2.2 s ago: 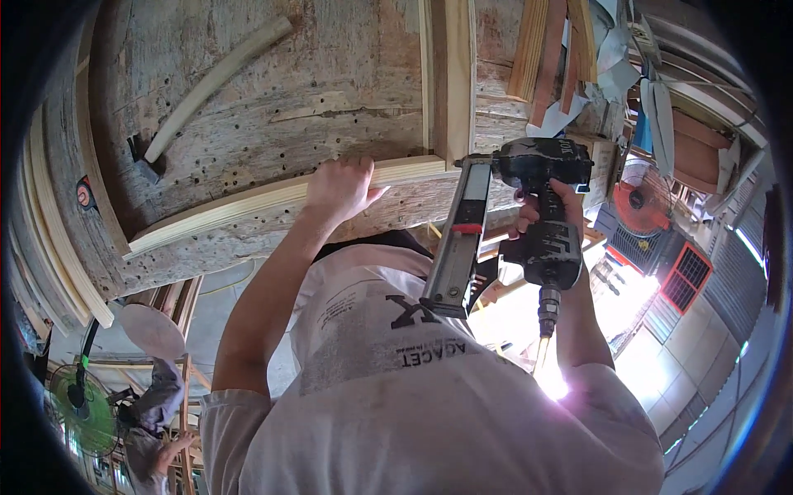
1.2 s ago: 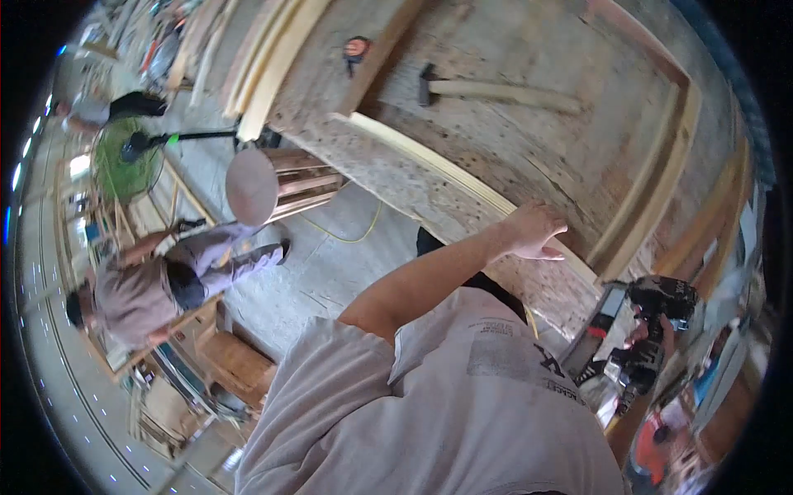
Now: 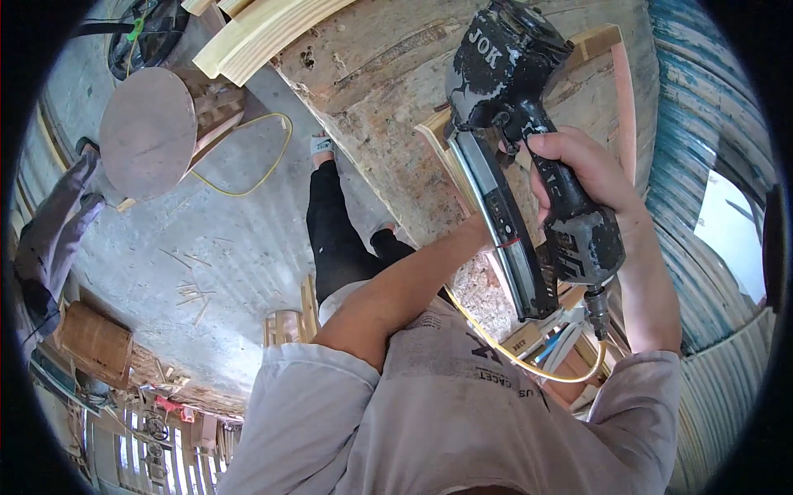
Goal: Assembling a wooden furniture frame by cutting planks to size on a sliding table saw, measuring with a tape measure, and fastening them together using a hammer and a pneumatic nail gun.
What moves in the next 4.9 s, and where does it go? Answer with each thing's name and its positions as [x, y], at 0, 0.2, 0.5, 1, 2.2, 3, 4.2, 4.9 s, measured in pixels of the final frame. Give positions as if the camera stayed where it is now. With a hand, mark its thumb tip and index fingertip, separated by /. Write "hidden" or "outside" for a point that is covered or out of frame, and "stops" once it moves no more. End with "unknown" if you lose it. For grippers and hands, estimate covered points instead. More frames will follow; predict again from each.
black pneumatic nail gun: [527, 142] [518, 139] [526, 136] [526, 137] [449, 375] [486, 340] [499, 340] [460, 337]
rectangular wooden frame: hidden hidden hidden hidden [521, 225] [486, 207] [486, 218] [516, 262]
right hand: [537, 138]/[531, 166] [520, 143]/[518, 163] [534, 140]/[534, 173] [529, 136]/[537, 176] [452, 378]/[448, 372] [495, 340]/[491, 345] [503, 338]/[498, 340] [464, 344]/[464, 331]

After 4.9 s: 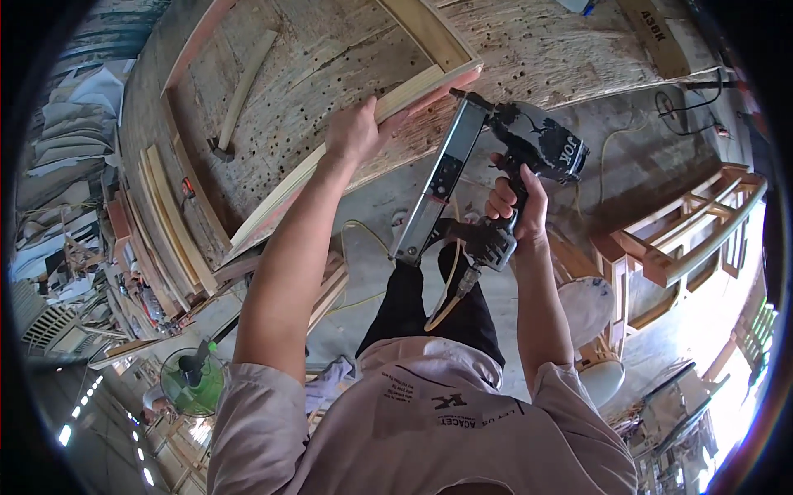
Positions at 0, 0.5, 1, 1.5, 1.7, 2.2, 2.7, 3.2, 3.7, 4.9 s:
black pneumatic nail gun: [502, 167] [482, 186] [440, 191] [402, 221] [387, 234] [369, 246] [358, 250] [330, 265] [309, 281] [279, 302]
rectangular wooden frame: [304, 105] [305, 107] [300, 109] [294, 114] [290, 118] [292, 128] [295, 135] [278, 151] [273, 158] [265, 200]
left hand: [404, 115]/[372, 111] [380, 133]/[349, 112] [345, 154]/[320, 148] [347, 156]/[319, 137] [313, 181]/[289, 164] [320, 178]/[298, 175] [327, 175]/[304, 169] [293, 205]/[276, 199] [301, 203]/[283, 196] [222, 215]/[220, 207]
right hand: [527, 164]/[494, 156] [513, 175]/[481, 166] [491, 180]/[460, 171] [464, 197]/[434, 186] [450, 207]/[420, 198] [438, 212]/[411, 204] [425, 215]/[401, 208] [401, 225]/[382, 223] [379, 241]/[361, 237] [346, 283]/[331, 271]

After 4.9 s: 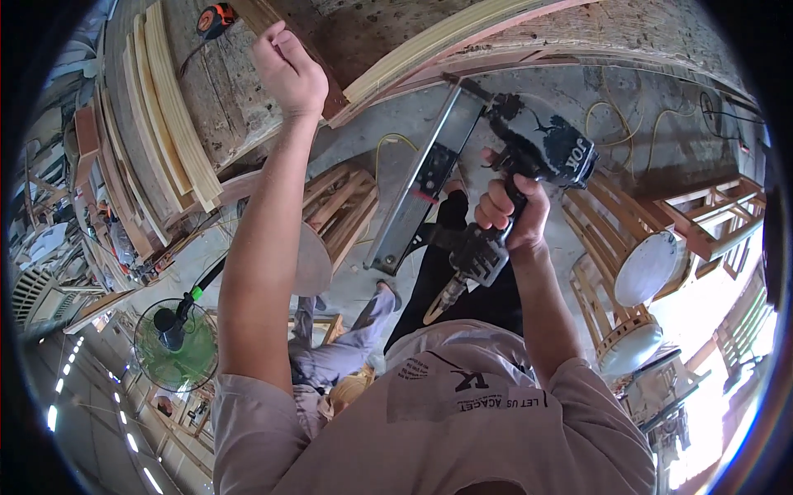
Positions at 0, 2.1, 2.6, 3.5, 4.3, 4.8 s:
black pneumatic nail gun: [502, 173] [700, 42] hidden hidden hidden hidden
rectangular wooden frame: [372, 31] outside outside outside outside outside
wooden-handled hammer: outside outside outside outside [609, 118] outside
orange and black tape measure: [216, 20] [216, 20] [229, 14] [191, 113] stops
left hand: [290, 32]/[284, 24] [333, 80]/[319, 84] [255, 21]/[234, 7] [233, 20]/outside outside [237, 36]/[235, 12]

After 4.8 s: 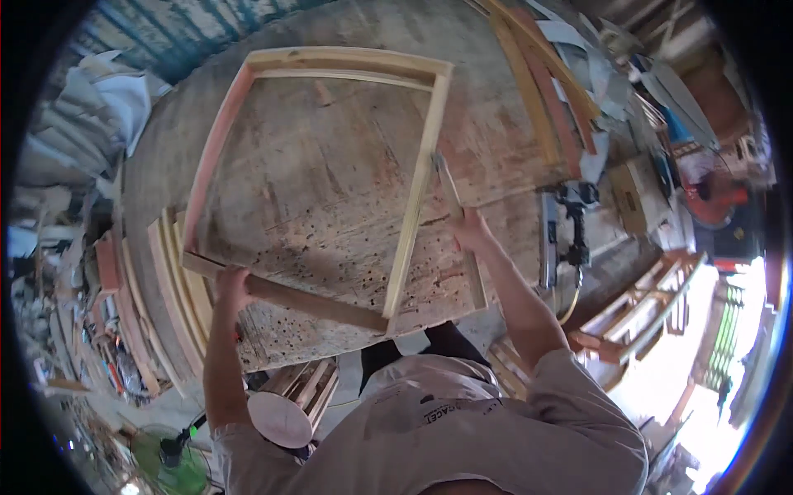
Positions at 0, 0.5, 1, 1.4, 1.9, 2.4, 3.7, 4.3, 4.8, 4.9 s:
rectangular wooden frame: [322, 186] [348, 152] [362, 158] [348, 193] [337, 213] [341, 203] stops
wooden-handled hammer: [458, 223] [517, 230] [512, 243] [524, 225] [427, 165] [468, 152] stops
left hand: [255, 299]/[250, 277] [458, 225]/[443, 210] [313, 243]/[295, 229] [353, 297]/[328, 289] [334, 328]/[324, 325] [242, 377]/[234, 382] [220, 388]/[218, 364] [246, 363]/[246, 372] [222, 370]/[219, 375] [221, 370]/[218, 376]
right hand: [450, 223]/[450, 213] [510, 241]/[516, 241] [500, 230]/[499, 241] [505, 215]/[509, 226] [446, 181]/[440, 167] [499, 285]/[500, 286] [461, 328]/[465, 326] [465, 338]/[468, 337] [479, 325]/[481, 327] [481, 326]/[483, 328]

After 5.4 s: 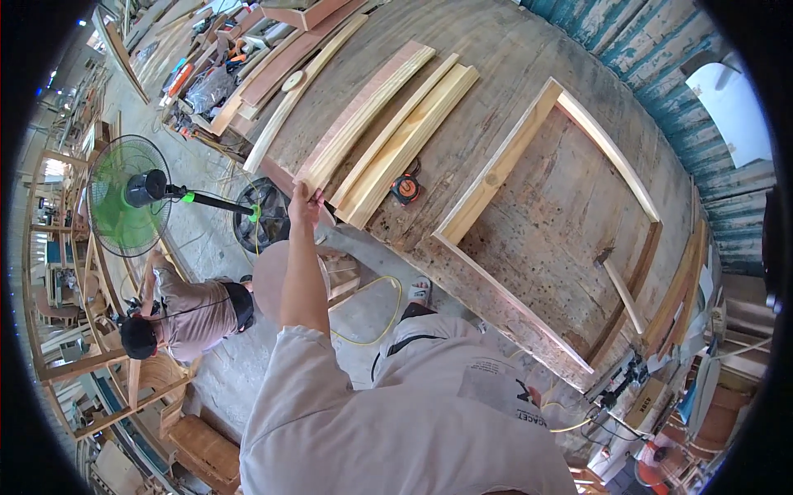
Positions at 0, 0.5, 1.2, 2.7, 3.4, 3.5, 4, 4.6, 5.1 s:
curved pale wooden strip: [364, 118] [356, 115] [377, 128] [377, 128] [377, 128] [377, 128] [377, 128] [382, 129] [392, 138]
left hand: [299, 181]/[308, 182] [284, 190]/[295, 181] [314, 208]/[308, 210] [348, 225]/[343, 226] [347, 233]/[349, 235] [347, 232]/[348, 235] [340, 225]/[337, 223] [334, 230]/[332, 232] [329, 227]/[327, 229]
right hand: [516, 393]/[518, 392] [516, 377]/[515, 379] [508, 373]/[506, 376] [534, 273]/[531, 273] [437, 116]/[443, 117] [437, 116]/[443, 117] [460, 59]/[468, 50] [458, 63]/[465, 67] [455, 55]/[455, 63]

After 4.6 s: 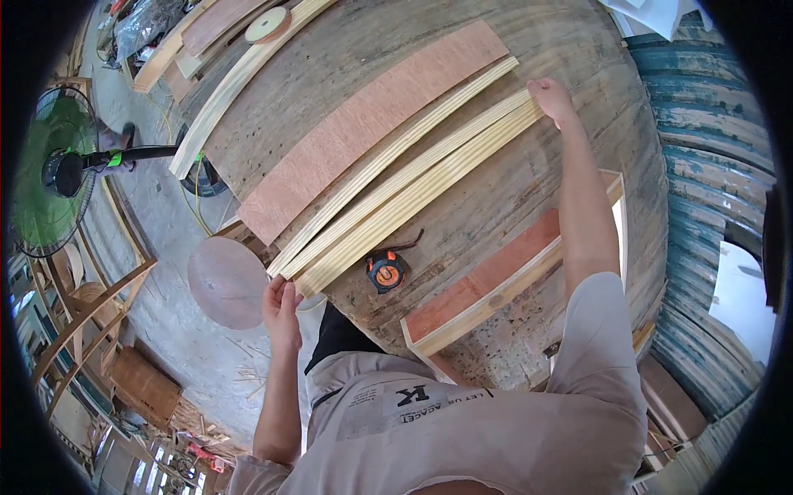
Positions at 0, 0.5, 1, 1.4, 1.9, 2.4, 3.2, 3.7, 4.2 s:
curved pale wooden strip: [387, 158] [395, 164] [394, 163] [312, 62] [301, 51] stops
curved pale wooden strip: [416, 192] [416, 192] [416, 192] [416, 192] [439, 165] [431, 135] [500, 397] [476, 390] [474, 355]
thin curved wooden strip: [403, 177] [408, 175] [405, 174] [419, 166] stops
left hand: [287, 285]/[283, 275] [282, 280]/[277, 268] [281, 277]/[278, 268] [192, 198]/[193, 193] [362, 257]/[346, 209] [346, 240]/[343, 215] [473, 414]/[479, 409] [455, 413]/[457, 402] [394, 280]/[387, 255]
right hand: [528, 81]/[532, 86] [532, 71]/[525, 78] [534, 74]/[526, 77] outside [553, 237]/[541, 227] [483, 370]/[477, 363] [523, 436]/[519, 425] [509, 427]/[504, 420] [521, 417]/[506, 398]

